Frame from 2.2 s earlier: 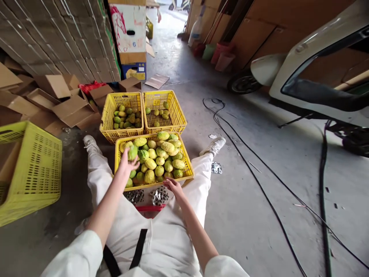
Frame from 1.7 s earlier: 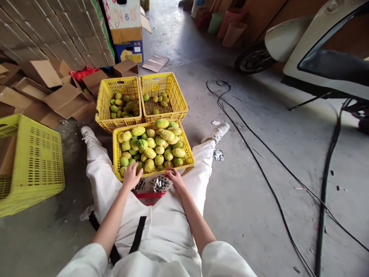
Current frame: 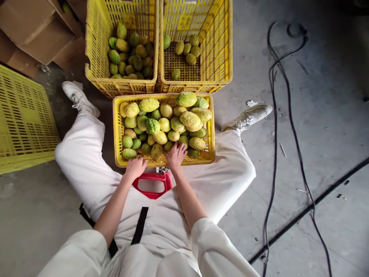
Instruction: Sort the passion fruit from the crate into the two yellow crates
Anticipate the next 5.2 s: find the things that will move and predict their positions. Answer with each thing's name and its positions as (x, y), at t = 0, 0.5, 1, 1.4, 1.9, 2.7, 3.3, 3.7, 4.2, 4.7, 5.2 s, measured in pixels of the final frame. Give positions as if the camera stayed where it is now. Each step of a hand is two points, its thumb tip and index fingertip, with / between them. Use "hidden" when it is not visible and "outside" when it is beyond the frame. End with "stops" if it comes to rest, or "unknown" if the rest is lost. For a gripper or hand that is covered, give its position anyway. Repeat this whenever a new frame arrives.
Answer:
large smooth yellow fruit: (168, 145) (167, 145) (170, 147) (175, 152) (179, 157) (177, 164) (170, 163) (175, 167) (176, 166) (181, 166) (175, 168)
small smooth green fruit: (127, 142) (128, 141) (128, 141) (129, 141) (136, 142) (143, 178) (143, 189) (147, 183) (141, 185) (143, 178) (145, 183)
left hand: (146, 160)/(144, 160) (136, 149)/(134, 139) (130, 146)/(130, 138) (128, 146)/(131, 135) (139, 146)/(135, 134) (137, 175)/(143, 164) (137, 186)/(143, 177) (140, 181)/(147, 171) (137, 179)/(142, 171) (140, 179)/(145, 167) (140, 182)/(144, 168)
right hand: (167, 150)/(175, 144) (167, 151)/(172, 144) (170, 150)/(176, 144) (186, 155)/(180, 150) (191, 166)/(184, 154) (191, 184)/(178, 174) (176, 198)/(180, 181) (185, 199)/(180, 177) (187, 193)/(183, 173) (199, 189)/(179, 172) (184, 191)/(180, 169)

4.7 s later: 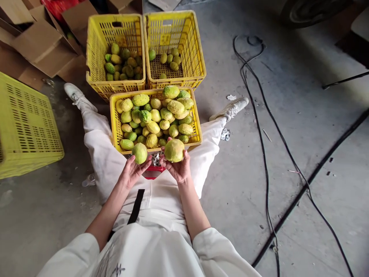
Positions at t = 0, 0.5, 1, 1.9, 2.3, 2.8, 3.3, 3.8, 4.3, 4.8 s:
left hand: (137, 155)/(142, 148) (137, 157)/(140, 148) (139, 159)/(141, 149) (138, 158)/(138, 147) (140, 160)/(133, 144) (137, 155)/(135, 144) (135, 154)/(138, 146) (133, 152)/(136, 146) (135, 152)/(140, 149) (136, 153)/(138, 146)
right hand: (185, 149)/(170, 144) (173, 154)/(171, 143) (173, 158)/(167, 144) (181, 152)/(174, 142) (178, 155)/(177, 144) (179, 152)/(175, 144) (177, 153)/(170, 143) (183, 149)/(169, 147) (176, 153)/(170, 147) (175, 155)/(168, 145)

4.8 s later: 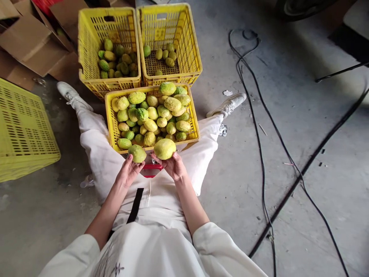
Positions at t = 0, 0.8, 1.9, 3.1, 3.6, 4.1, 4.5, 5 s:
right hand: (173, 153)/(166, 143) (180, 147)/(170, 142) (177, 145)/(167, 141) (173, 151)/(165, 146) (174, 150)/(169, 142) (174, 147)/(168, 141) (171, 150)/(165, 143) (176, 147)/(168, 144)

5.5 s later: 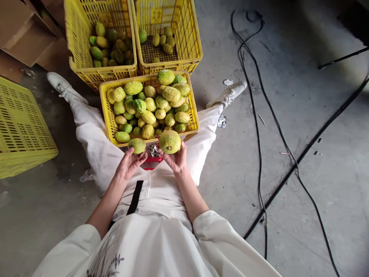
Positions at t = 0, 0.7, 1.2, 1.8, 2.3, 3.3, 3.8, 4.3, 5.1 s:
large smooth yellow fruit: (170, 142) (164, 141) (166, 143) (166, 144) (172, 146) (184, 150) (175, 140) (137, 58) (131, 40)
small smooth green fruit: (137, 145) (136, 145) (134, 147) (137, 147) (139, 149) (143, 151) (144, 149) (140, 151) (151, 22)
left hand: (135, 147)/(136, 140) (133, 147)/(136, 140) (131, 145)/(134, 138) (132, 147)/(134, 140) (134, 147)/(134, 139) (138, 149)/(138, 143) (136, 148)/(137, 144) (131, 149)/(132, 148) (136, 52)/(139, 46)
right hand: (180, 139)/(167, 133) (173, 141)/(168, 139) (176, 139)/(165, 135) (175, 144)/(165, 135) (181, 148)/(171, 132) (191, 149)/(179, 132) (178, 133)/(170, 132) (141, 42)/(123, 59) (192, 142)/(185, 138)

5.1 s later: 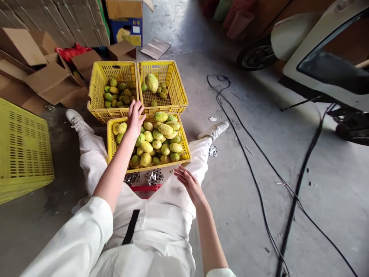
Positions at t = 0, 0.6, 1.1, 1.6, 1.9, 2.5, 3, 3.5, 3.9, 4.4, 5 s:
large smooth yellow fruit: (137, 93) (134, 85) stops
small smooth green fruit: (152, 82) (167, 101) stops
large bumpy green fruit: (140, 138) (140, 138) (140, 138) (142, 138) (139, 139) (132, 153) (138, 160) (137, 163) (140, 165) (139, 166) (141, 168)
wrinkled yellow-green fruit: (165, 149) (165, 149) (165, 149) (167, 146) (167, 148) (169, 155) (167, 161) (165, 165) stops
left hand: (141, 104)/(143, 100) (138, 163)/(136, 157) (139, 155)/(135, 148) (140, 144)/(144, 136) (143, 146)/(137, 134) (126, 152)/(126, 149) (131, 157)/(135, 157) (132, 162)/(133, 158) (137, 164)/(136, 161) (139, 165)/(135, 158) (145, 168)/(141, 163)
right hand: (185, 171)/(179, 167) (165, 171)/(165, 165) (162, 156)/(164, 155) (156, 148)/(163, 143) (156, 150)/(164, 145) (177, 153)/(169, 148) (173, 158)/(167, 156) (170, 164)/(165, 160) (176, 164)/(168, 161) (175, 164)/(169, 161) (173, 162)/(167, 160)

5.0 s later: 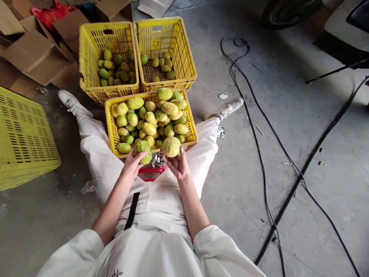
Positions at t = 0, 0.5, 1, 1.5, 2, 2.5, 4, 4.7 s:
left hand: (147, 152)/(142, 146) (144, 149)/(142, 141) (139, 149)/(137, 138) (136, 146)/(137, 139) (137, 146)/(136, 141) (136, 146)/(137, 143) (146, 151)/(140, 144) (148, 151)/(140, 145)
right hand: (178, 144)/(170, 142) (176, 146)/(170, 143) (182, 147)/(172, 144) (175, 150)/(170, 144) (168, 150)/(167, 144) (173, 147)/(170, 144) (176, 144)/(171, 142) (179, 144)/(172, 141)

